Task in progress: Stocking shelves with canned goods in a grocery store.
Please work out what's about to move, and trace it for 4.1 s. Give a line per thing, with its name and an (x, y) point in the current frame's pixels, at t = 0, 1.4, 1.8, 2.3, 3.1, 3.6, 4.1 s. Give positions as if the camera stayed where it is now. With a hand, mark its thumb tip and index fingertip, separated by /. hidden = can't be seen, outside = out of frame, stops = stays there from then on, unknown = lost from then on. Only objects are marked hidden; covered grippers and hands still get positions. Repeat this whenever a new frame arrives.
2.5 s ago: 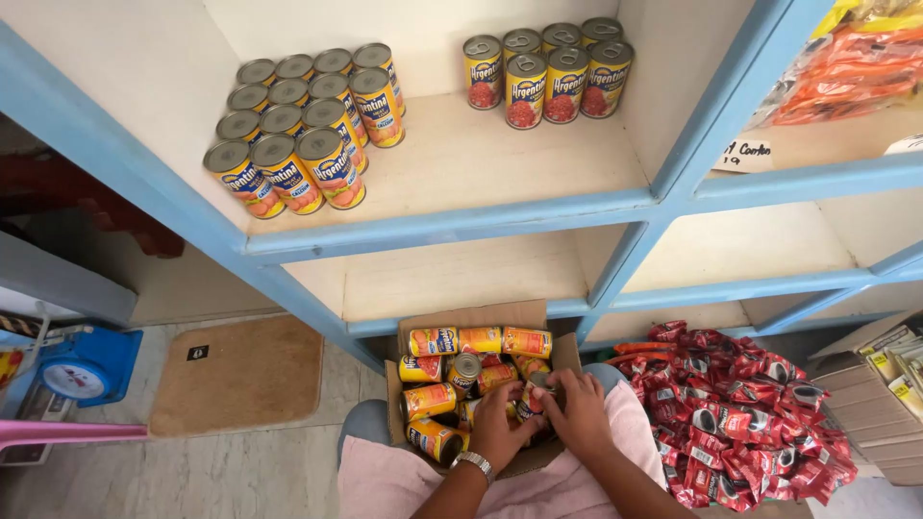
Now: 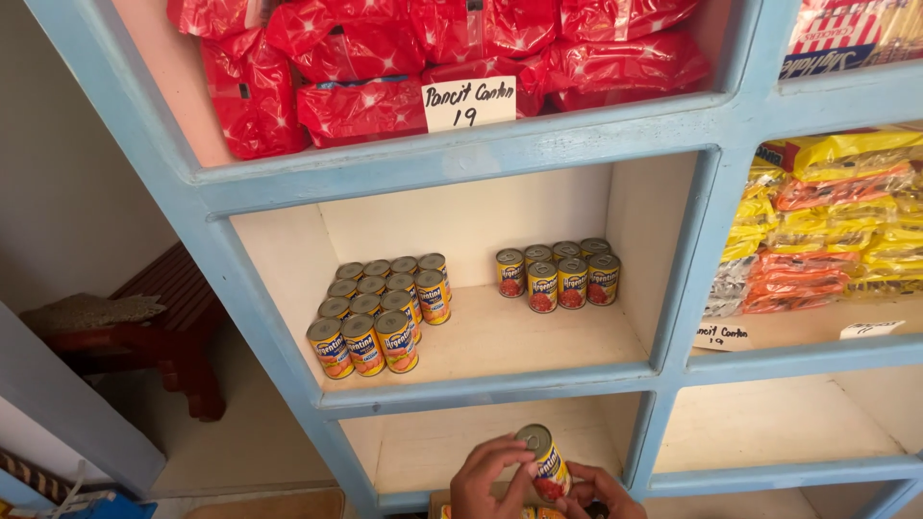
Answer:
yellow Argentina corned beef can: (544, 461) (516, 307) (518, 304) (511, 291) (515, 286) stops
left hand: (531, 466)/(526, 456) (513, 299)/(511, 295) (515, 297)/(512, 293) (505, 286)/(505, 280) (505, 281)/(507, 273) stops

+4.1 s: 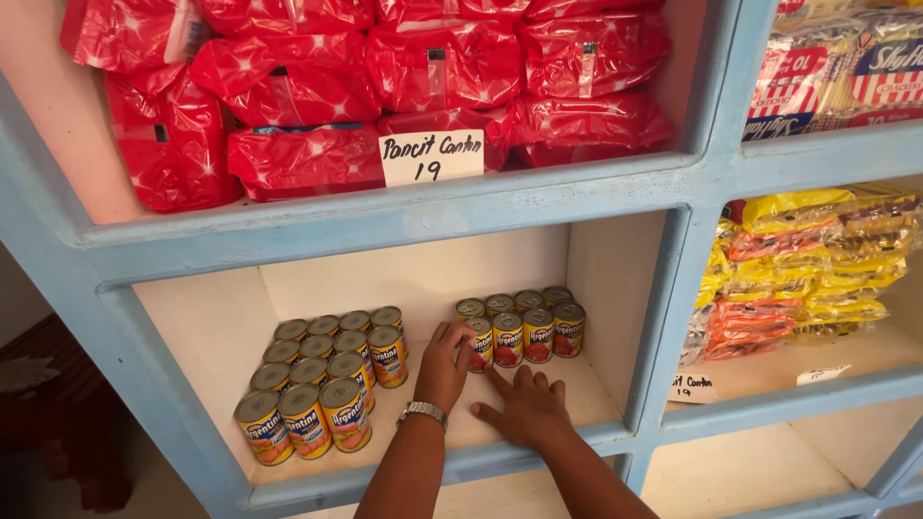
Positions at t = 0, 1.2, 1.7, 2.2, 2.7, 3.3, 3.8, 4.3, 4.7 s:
left hand: (472, 341)/(472, 334) (464, 490)/(465, 474) outside outside outside outside outside outside outside
right hand: (473, 409)/(490, 367) (491, 432)/(491, 403) outside outside outside outside outside outside outside

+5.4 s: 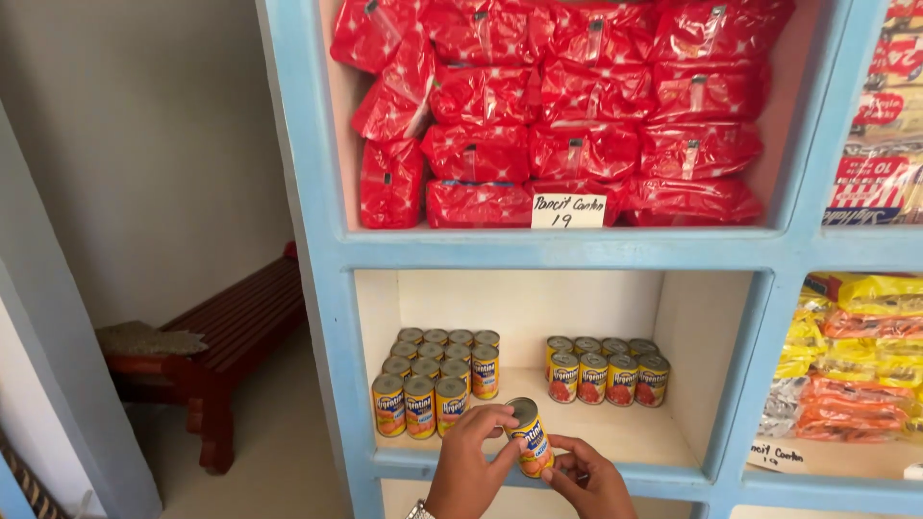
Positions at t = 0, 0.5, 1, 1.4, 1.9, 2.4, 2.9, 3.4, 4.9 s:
yellow Argentina meat loaf can: (528, 437) (506, 401) (496, 394) (488, 387) (488, 382) (489, 378) stops
left hand: (522, 443)/(513, 424) (503, 403)/(493, 389) (494, 393)/(490, 382) (488, 385)/(487, 372) (484, 378)/(489, 362) (487, 377)/(488, 361) (531, 454)/(537, 421) outside unknown
right hand: (545, 474)/(547, 442) (518, 431)/(520, 407) (512, 429)/(510, 405) (512, 433)/(503, 408) (505, 434)/(500, 404) (512, 421)/(509, 397) (545, 446)/(543, 425) outside unknown

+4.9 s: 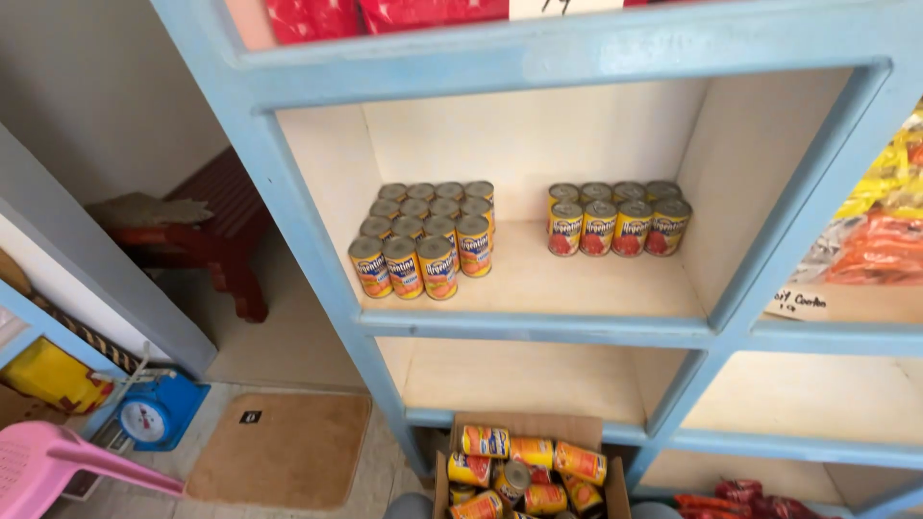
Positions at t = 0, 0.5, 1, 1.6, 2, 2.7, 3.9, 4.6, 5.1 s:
yellow Argentina meat loaf can: hidden hidden outside (536, 505) (538, 476) (536, 407) (475, 273) (466, 272) (462, 269)

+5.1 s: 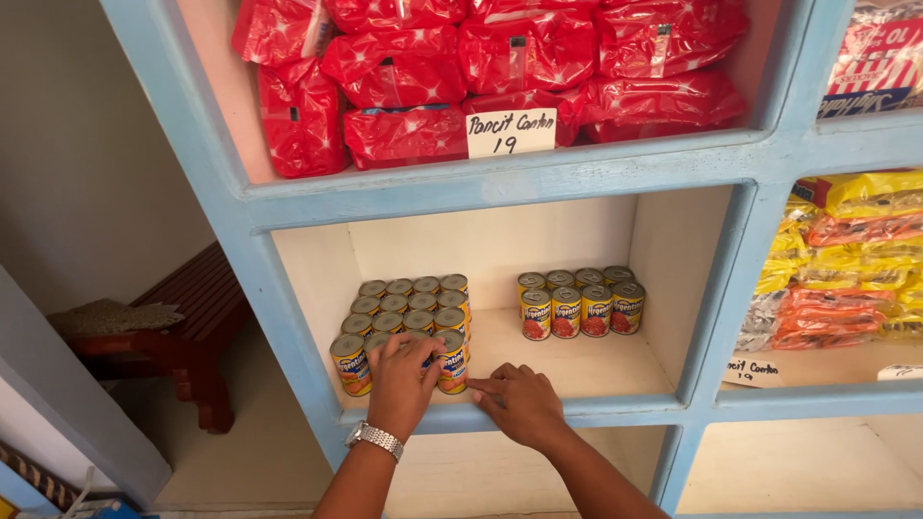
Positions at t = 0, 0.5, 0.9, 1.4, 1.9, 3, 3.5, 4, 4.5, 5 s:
left hand: (443, 365)/(442, 350) (443, 366)/(441, 344) (468, 466)/(466, 441) outside outside outside outside outside outside outside
right hand: (478, 397)/(469, 384) (475, 395)/(470, 385) (470, 393)/(473, 364) (499, 483)/(486, 444) outside outside outside outside outside outside

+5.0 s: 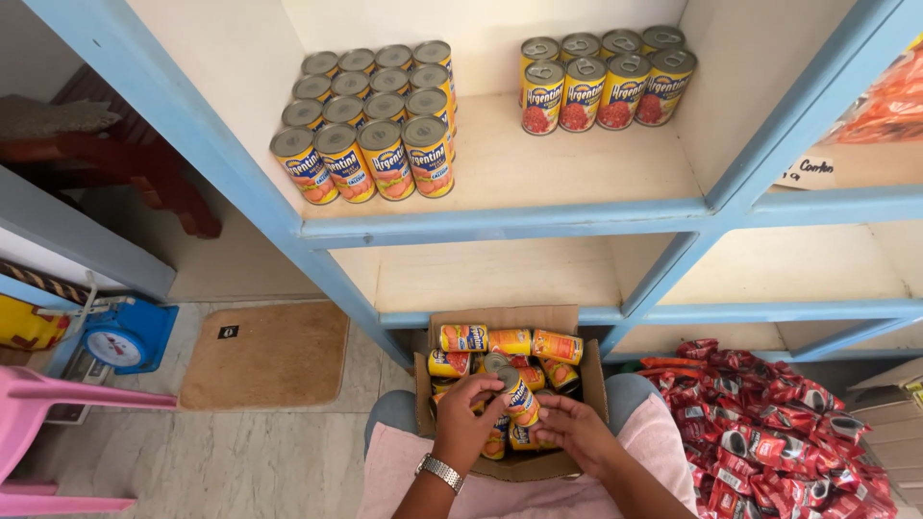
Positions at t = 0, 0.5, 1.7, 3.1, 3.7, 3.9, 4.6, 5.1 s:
yellow Argentina meat loaf can: (518, 396) (522, 373) (504, 218) (481, 148) (488, 110) (483, 98) stops
left hand: (507, 398)/(499, 386) (516, 374)/(508, 362) (481, 230)/(470, 220) (464, 126)/(467, 139) (475, 80)/(480, 95) (469, 74)/(474, 84) (468, 60)/(474, 70) (470, 67)/(473, 73)
right hand: (543, 412)/(533, 402) (543, 395)/(535, 377) (520, 261)/(528, 224) (482, 222)/(500, 190) (477, 181)/(498, 149) (479, 169)/(497, 137) (481, 155)/(496, 127) (477, 154)/(496, 128)

